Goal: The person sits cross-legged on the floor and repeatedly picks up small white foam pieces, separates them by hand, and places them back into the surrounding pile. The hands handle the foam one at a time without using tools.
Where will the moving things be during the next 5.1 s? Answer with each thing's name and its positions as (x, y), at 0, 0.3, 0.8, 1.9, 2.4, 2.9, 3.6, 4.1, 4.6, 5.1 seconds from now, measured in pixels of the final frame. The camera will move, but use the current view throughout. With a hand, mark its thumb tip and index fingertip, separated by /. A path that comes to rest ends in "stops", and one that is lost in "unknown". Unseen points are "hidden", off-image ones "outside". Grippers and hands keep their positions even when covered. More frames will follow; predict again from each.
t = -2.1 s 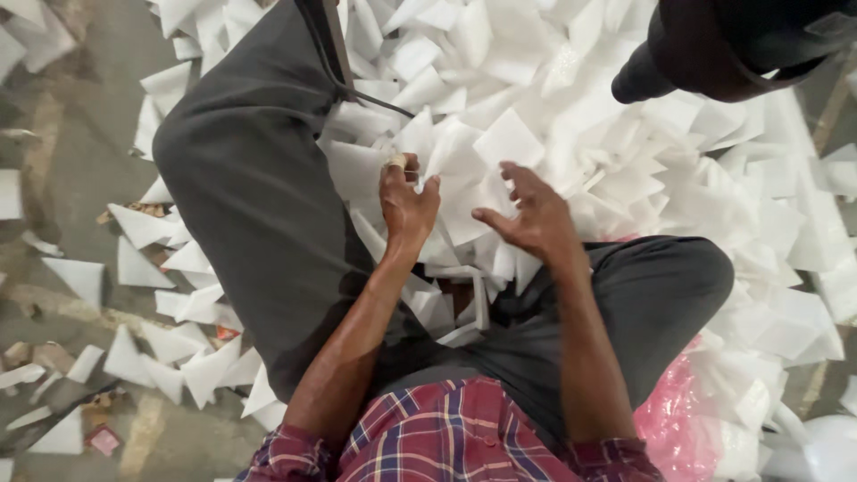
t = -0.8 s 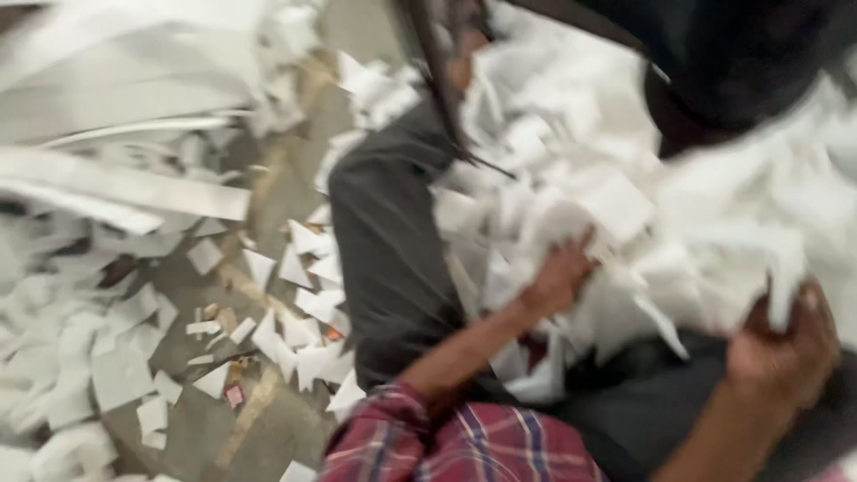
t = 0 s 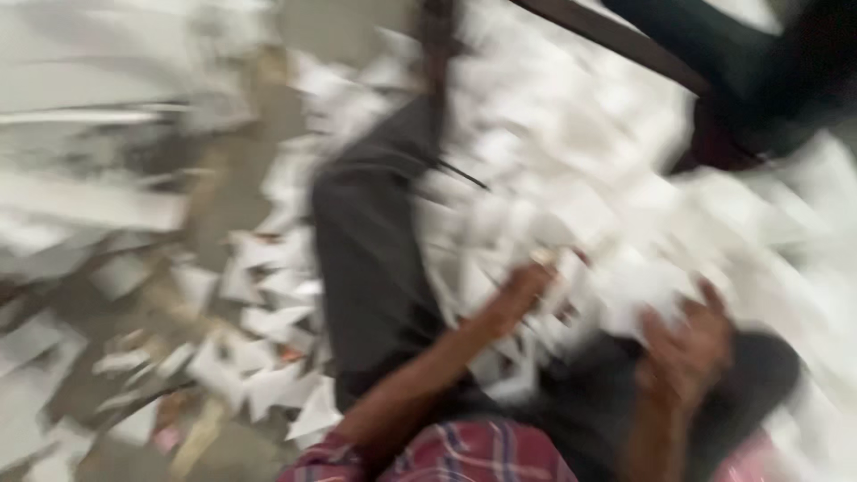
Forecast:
folded white foam piece: (645, 295) (639, 302) (636, 316) (636, 281) (691, 174) (601, 276) (615, 302) (633, 314) (613, 288) (613, 326)
white foam triangle: (568, 274) (582, 283) (589, 301) (598, 263) hidden hidden hidden (592, 295) (574, 254) (586, 272)
left hand: (563, 273)/(579, 256) (582, 283)/(593, 250) (590, 304)/(602, 263) (549, 241)/(593, 216) (581, 137)/(618, 126) (577, 261)/(574, 225) (601, 308)/(579, 247) (569, 306)/(596, 245) (569, 266)/(569, 228) (579, 307)/(585, 251)
right hand: (650, 315)/(657, 312) (646, 312)/(704, 282) (635, 326)/(694, 290) (630, 284)/(671, 245) (697, 175)/(750, 122) (590, 275)/(620, 239) (603, 307)/(632, 267) (632, 331)/(663, 275) (599, 343)/(611, 317) (615, 334)/(663, 289)

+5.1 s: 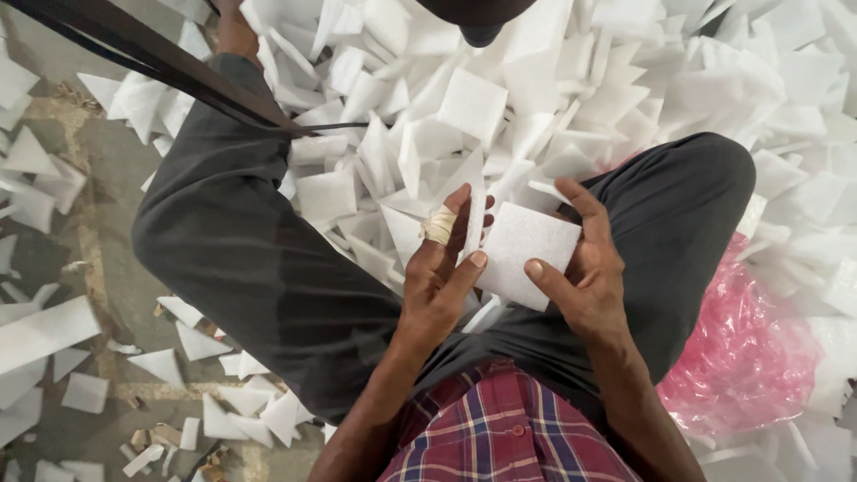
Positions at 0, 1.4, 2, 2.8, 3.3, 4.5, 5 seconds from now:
folded white foam piece: (526, 254) (532, 197) (511, 126) (504, 255) (490, 279) (524, 255) (527, 188)
white foam triangle: (474, 214) (487, 200) hidden hidden hidden (480, 250) (479, 182)
left hand: (482, 256)/(466, 192) (407, 216)/(455, 148) (520, 185)/(450, 93) (505, 291)/(469, 217) (472, 266)/(460, 253) (470, 255)/(465, 221) (470, 184)/(461, 144)
right hand: (530, 264)/(562, 190) (535, 173)/(532, 135) (514, 103)/(515, 69) (513, 234)/(503, 217) (512, 280)/(504, 235) (521, 232)/(517, 206) (522, 149)/(518, 131)

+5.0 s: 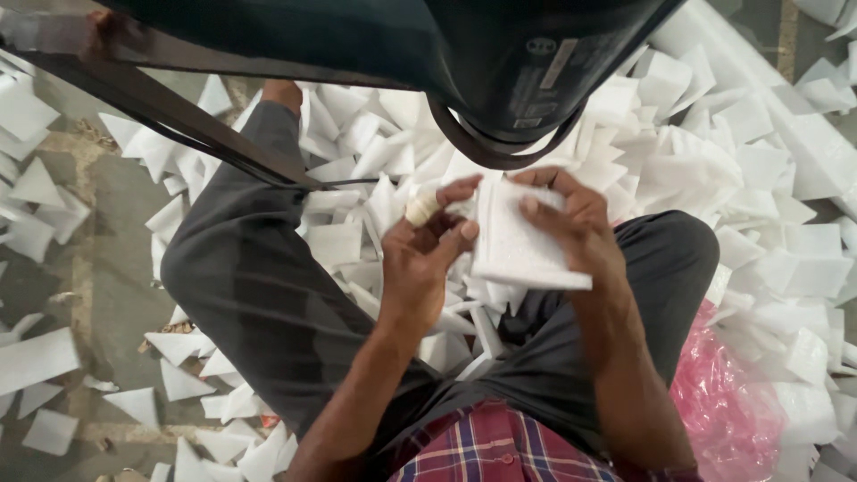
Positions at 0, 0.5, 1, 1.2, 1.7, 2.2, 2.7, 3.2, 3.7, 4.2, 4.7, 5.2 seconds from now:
folded white foam piece: (525, 237) (514, 253) (515, 321) (517, 324) (517, 329) (506, 298) (504, 276) (507, 238) (528, 161) (526, 212) (508, 273) (501, 282)
white foam triangle: (482, 228) (471, 253) hidden hidden hidden hidden (466, 277) (469, 238) hidden hidden hidden (463, 263)
left hand: (475, 229)/(470, 193) (470, 240)/(469, 221) (482, 306)/(480, 289) (483, 311)/(482, 292) (483, 318)/(482, 300) (470, 300)/(457, 271) (474, 313)/(464, 287) (471, 280)/(464, 254) (469, 195)/(460, 166) (491, 256)/(487, 225) (473, 287)/(466, 267) (444, 252)/(455, 234)
right hand: (522, 203)/(518, 186) (509, 216)/(503, 211) (510, 287)/(501, 279) (515, 291)/(504, 285) (518, 293)/(502, 289) (526, 280)/(524, 258) (505, 293)/(518, 251) (508, 255)/(526, 209) (522, 163)/(547, 116) (522, 226)/(549, 182) (539, 299)/(530, 259) (526, 273)/(527, 255)

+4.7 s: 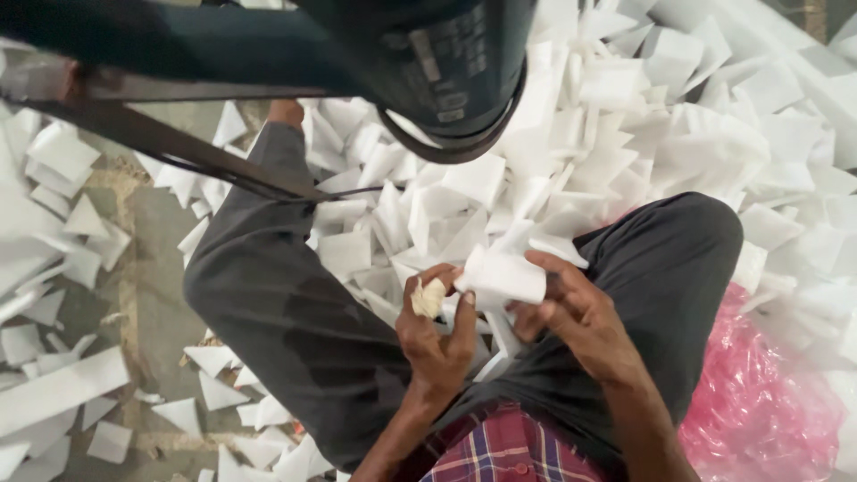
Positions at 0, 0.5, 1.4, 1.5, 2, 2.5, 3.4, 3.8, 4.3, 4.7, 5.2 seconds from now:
folded white foam piece: (503, 276) (498, 285) (494, 261) (495, 278) (491, 253) (525, 309) hidden hidden hidden hidden hidden
white foam triangle: hidden (458, 269) (461, 256) (462, 270) (460, 250) hidden hidden hidden hidden hidden hidden
left hand: (468, 294)/(457, 274) (435, 261)/(446, 242) (453, 271)/(455, 243) (456, 282)/(460, 247) (454, 262)/(462, 236) (426, 240)/(440, 248) (403, 259)/(403, 245) (421, 253)/(400, 238) (487, 272)/(461, 225) (504, 284)/(471, 231) (454, 231)/(471, 268)
right hand: (539, 299)/(529, 258) (524, 274)/(525, 254) (517, 257)/(514, 244) (520, 267)/(519, 254) (527, 285)/(546, 241) (551, 290)/(551, 270) (453, 241)/(440, 228) (448, 249)/(444, 245) (474, 244)/(461, 229) (488, 242)/(481, 235) (496, 222)/(521, 169)

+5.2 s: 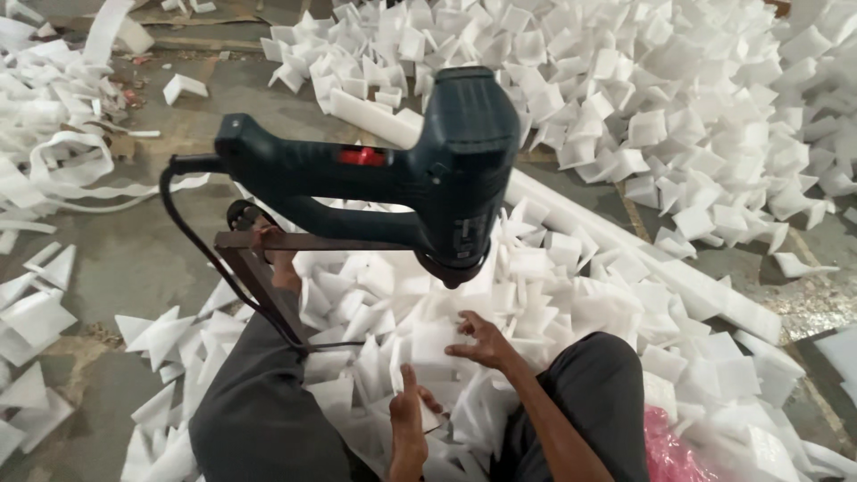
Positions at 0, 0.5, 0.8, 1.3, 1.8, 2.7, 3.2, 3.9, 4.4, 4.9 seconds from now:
folded white foam piece: (435, 345) (420, 350) (465, 328) (471, 356) (460, 369) (461, 362) (458, 365) stops
white foam triangle: hidden (421, 407) (405, 375) (428, 370) (424, 373) (432, 369) (430, 373) hidden hidden (425, 376)
left hand: (412, 366)/(431, 399) (400, 392)/(402, 379) (401, 379)/(401, 359) (428, 369)/(412, 354) (439, 374)/(422, 346) (438, 374)/(424, 345) (442, 380)/(419, 347) (438, 389)/(419, 348) (430, 378)/(416, 342) (384, 388)/(405, 345)
right hand: (445, 353)/(458, 310) (430, 365)/(429, 340) (469, 335)/(470, 328) (474, 355)/(485, 320) (470, 345)/(460, 329) (461, 362)/(466, 319) (457, 365)/(462, 326) (454, 369)/(458, 332) stops

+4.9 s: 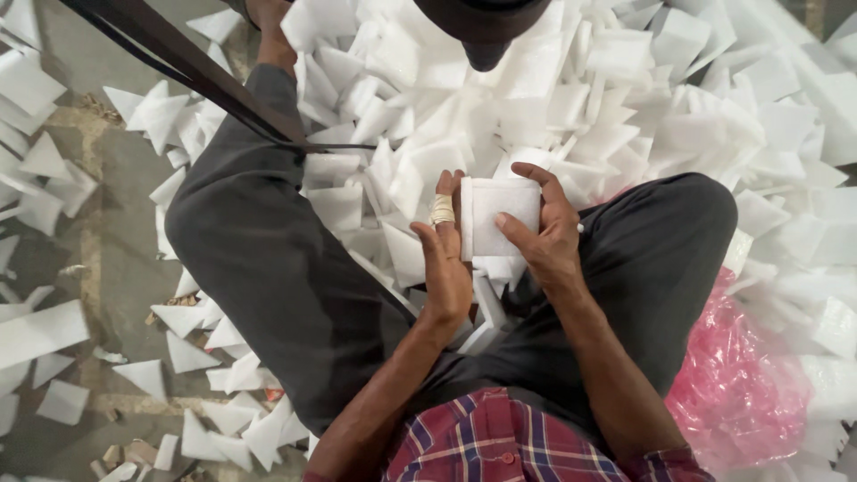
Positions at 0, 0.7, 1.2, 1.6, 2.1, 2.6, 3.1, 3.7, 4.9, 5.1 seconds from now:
folded white foam piece: (503, 217) (533, 69) (513, 215) (517, 227) (551, 226) (542, 238) (549, 247) (553, 142) (567, 260) (558, 260)
white foam triangle: (466, 218) (480, 85) (493, 140) (502, 179) (512, 221) (497, 231) (501, 248) (490, 146) (523, 249) (514, 253)
left hand: (413, 222)/(448, 174) (387, 85)/(461, 37) (448, 215)/(477, 180) (450, 227)/(479, 187) (494, 273)/(511, 186) (496, 232)/(502, 201) (499, 237)/(498, 208) (482, 119)/(488, 109) (535, 238)/(537, 203) (532, 234)/(533, 201)
right hand: (500, 219)/(516, 169) (532, 65)/outside (505, 212)/(519, 169) (510, 225)/(522, 186) (566, 250)/(583, 175) (571, 272)/(596, 216) (550, 228)/(550, 212) (552, 122)/(544, 112) (576, 240)/(571, 225) (581, 241)/(577, 225)

